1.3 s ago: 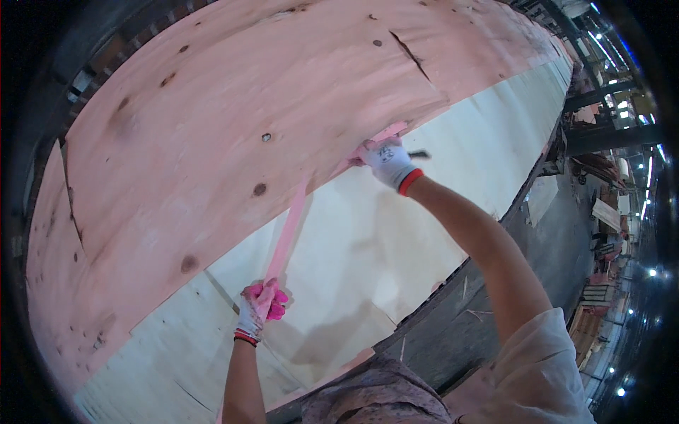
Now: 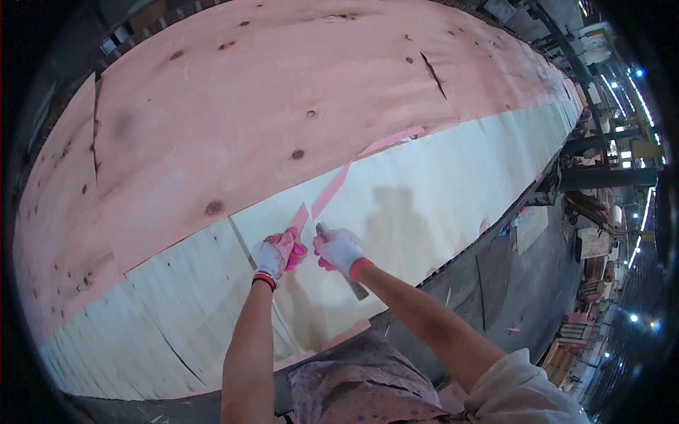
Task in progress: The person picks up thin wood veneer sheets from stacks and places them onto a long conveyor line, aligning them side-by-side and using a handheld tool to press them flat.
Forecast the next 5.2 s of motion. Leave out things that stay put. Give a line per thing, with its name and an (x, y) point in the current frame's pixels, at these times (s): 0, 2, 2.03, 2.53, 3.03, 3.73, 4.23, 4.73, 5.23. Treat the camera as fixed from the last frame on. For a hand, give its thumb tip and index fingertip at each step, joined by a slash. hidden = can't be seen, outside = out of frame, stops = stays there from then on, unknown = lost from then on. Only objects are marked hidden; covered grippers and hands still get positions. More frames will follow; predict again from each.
metal hand scraper tool: (342, 262) (344, 26) (347, 27) (410, 213) (426, 298) outside (159, 412) (136, 389) (96, 333)
long pink veneer strip: (286, 242) (283, 259) (284, 259) (257, 314) (315, 370) outside outside (68, 353) (70, 324)
pink veneer patch piece: (331, 191) (320, 14) (321, 13) (326, 6) hidden hidden hidden hidden hidden
left hand: (291, 227)/(296, 245) (289, 244)/(295, 264) (289, 244)/(295, 263) (288, 225)/(293, 244) (389, 315)/(366, 320) outside outside (69, 349)/(73, 350) (75, 311)/(77, 317)
right hand: (317, 236)/(318, 243) (331, 18)/(330, 19) (333, 17)/(331, 17) (386, 198)/(379, 204) (414, 283)/(405, 271) outside (134, 400)/(138, 387) (122, 375)/(128, 376) (82, 306)/(89, 317)

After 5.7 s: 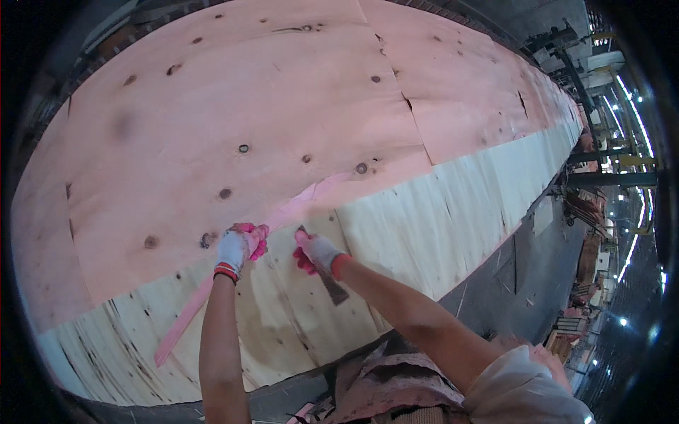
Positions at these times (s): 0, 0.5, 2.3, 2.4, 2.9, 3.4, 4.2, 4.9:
metal hand scraper tool: (321, 267) (324, 275) (460, 303) (474, 296) (447, 267) (320, 47) (375, 194) (410, 288)
long pink veneer strip: (228, 258) (258, 318) outside outside (318, 409) (276, 295) (276, 299) (312, 343)
short pink veneer piece: hidden hidden (443, 301) (459, 290) (424, 261) (340, 37) (304, 24) (304, 24)
left hand: (262, 230)/(261, 242) (300, 280)/(291, 288) (319, 419)/(314, 419) (337, 396)/(331, 397) (318, 390)/(318, 391) (288, 286)/(287, 290) (280, 287)/(286, 288) (354, 316)/(349, 311)
right hand: (300, 233)/(300, 252) (317, 278)/(326, 282) (456, 287)/(455, 285) (474, 277)/(472, 276) (439, 248)/(435, 244) (323, 59)/(338, 30) (348, 171)/(342, 173) (398, 282)/(398, 273)

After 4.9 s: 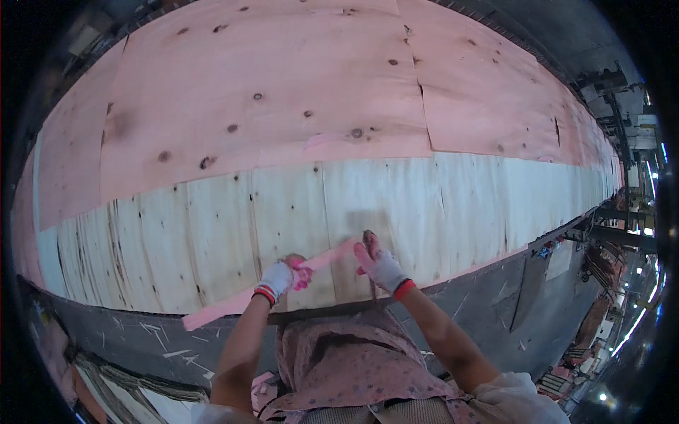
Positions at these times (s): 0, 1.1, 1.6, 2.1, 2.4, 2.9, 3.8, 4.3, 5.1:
metal hand scraper tool: (371, 260) (363, 250) (466, 110) (397, 50) (402, 65) (400, 238) (124, 379) (70, 310) hidden
long pink veneer strip: (265, 288) (286, 298) (343, 217) (325, 243) (315, 251) (310, 248) (147, 418) (84, 346) hidden
small pink veneer sliver: hidden (360, 230) (463, 89) (397, 31) hidden hidden hidden hidden hidden
left hand: (311, 274)/(311, 271) (358, 242)/(341, 239) (355, 214)/(352, 219) (364, 216)/(359, 227) (358, 215)/(355, 226) (371, 192)/(366, 204) (145, 393)/(137, 378) (101, 364)/(99, 358) unknown
right hand: (359, 247)/(365, 242) (362, 253)/(368, 240) (460, 110)/(465, 98) (395, 44)/(394, 39) (428, 48)/(423, 44) (395, 217)/(383, 216) (129, 390)/(127, 381) (63, 303)/(62, 298) (46, 317)/(46, 312)

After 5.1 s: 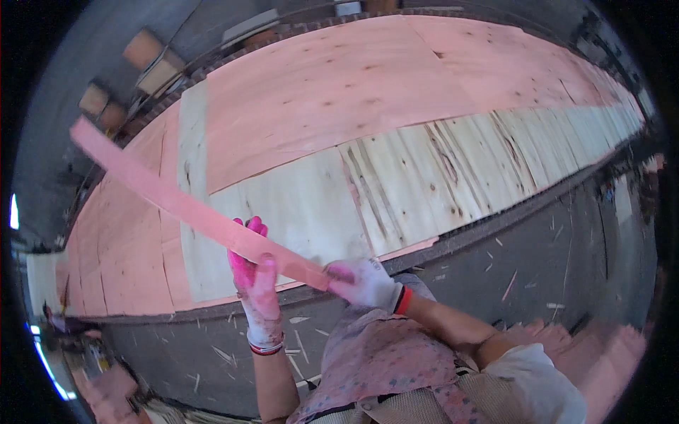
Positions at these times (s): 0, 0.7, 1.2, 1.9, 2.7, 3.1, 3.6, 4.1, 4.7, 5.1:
metal hand scraper tool: hidden hidden hidden (441, 347) (422, 244) (400, 246) (388, 245) (436, 260) (322, 320) (308, 327)
long pink veneer strip: (202, 217) (197, 198) (237, 260) (209, 244) (275, 206) (255, 245) (266, 307) (265, 354) (280, 398) (362, 417)
narrow pink veneer strip: hidden hidden hidden (443, 299) (391, 215) (383, 203) (383, 204) (383, 204) hidden hidden
left hand: (259, 253)/(240, 225) (267, 274)/(266, 279) (241, 286)/(239, 287) (238, 276)/(240, 266) (271, 280)/(277, 273) (266, 308)/(269, 300) (303, 363)/(300, 356) (317, 402)/(313, 396) outside outside
right hand: (331, 285)/(325, 275) (277, 289)/(281, 283) (317, 318)/(315, 308) (432, 350)/(436, 342) (417, 248)/(410, 237) (407, 250)/(406, 247) (395, 244)/(396, 248) (418, 242)/(416, 242) (308, 326)/(310, 325) (296, 334)/(297, 333)

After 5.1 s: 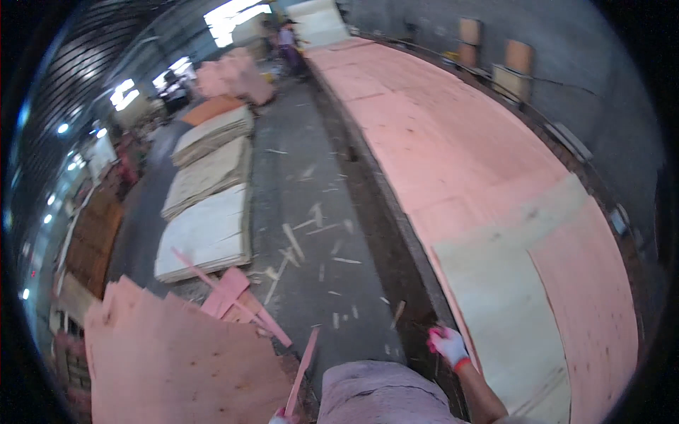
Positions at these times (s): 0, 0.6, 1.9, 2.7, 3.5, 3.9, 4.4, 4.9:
metal hand scraper tool: (439, 344) (376, 317) (293, 175) (243, 170) (232, 165) (226, 159) (235, 135) (252, 124)
long pink veneer strip: (302, 371) hidden (198, 249) (179, 200) hidden hidden hidden hidden
pale knotty veneer sheet: (205, 175) (205, 175) (205, 175) (205, 175) (210, 172) (209, 167) (209, 152) (231, 159)
pale veneer sheet bundle: hidden hidden hidden hidden hidden (208, 156) (219, 169) (226, 152)
left hand: (291, 413)/(287, 408) outside (230, 257)/(233, 258) (208, 194)/(210, 198) (212, 173)/(215, 178) (214, 181)/(216, 187) (199, 187)/(204, 189) (202, 170)/(207, 173)
right hand: (433, 335)/(430, 334) (372, 323)/(370, 322) (291, 174)/(296, 175) (239, 167)/(242, 169) (226, 166)/(231, 168) (220, 157)/(223, 159) (230, 137)/(233, 140) (249, 124)/(252, 128)

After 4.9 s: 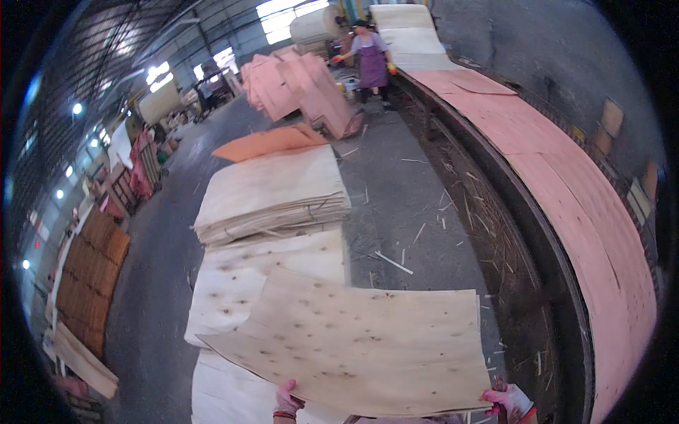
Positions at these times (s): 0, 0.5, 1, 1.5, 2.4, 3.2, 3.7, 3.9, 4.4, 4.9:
metal hand scraper tool: (500, 401) (546, 372) (527, 363) (552, 360) (591, 349) hidden hidden hidden hidden hidden
pale knotty veneer sheet: (355, 344) (464, 298) (564, 208) (639, 249) (631, 286) (624, 358) hidden hidden hidden hidden
pale veneer sheet bundle: (355, 352) (441, 305) (514, 198) (611, 257) (614, 271) stops
left hand: (289, 376)/(300, 373) (398, 258)/(390, 254) (590, 174)/(580, 162) (644, 252)/(642, 254) (549, 324)/(547, 323) (520, 368)/(514, 377) (583, 389)/(577, 392) (598, 403)/(593, 410) unknown
right hand: (489, 394)/(486, 395) (540, 350)/(535, 359) (535, 341)/(527, 345) (553, 353)/(547, 347) (594, 343)/(586, 351) unknown

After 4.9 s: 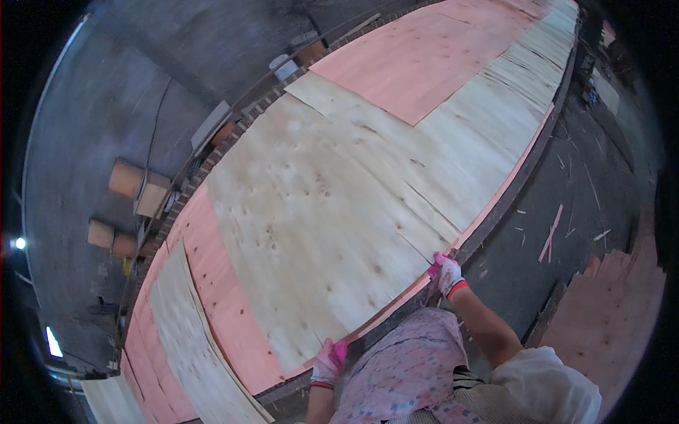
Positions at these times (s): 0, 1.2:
metal hand scraper tool: (443, 270) (385, 274)
left hand: (325, 339)/(336, 341) (334, 356)/(344, 354)
right hand: (437, 251)/(439, 256) (390, 283)/(379, 271)

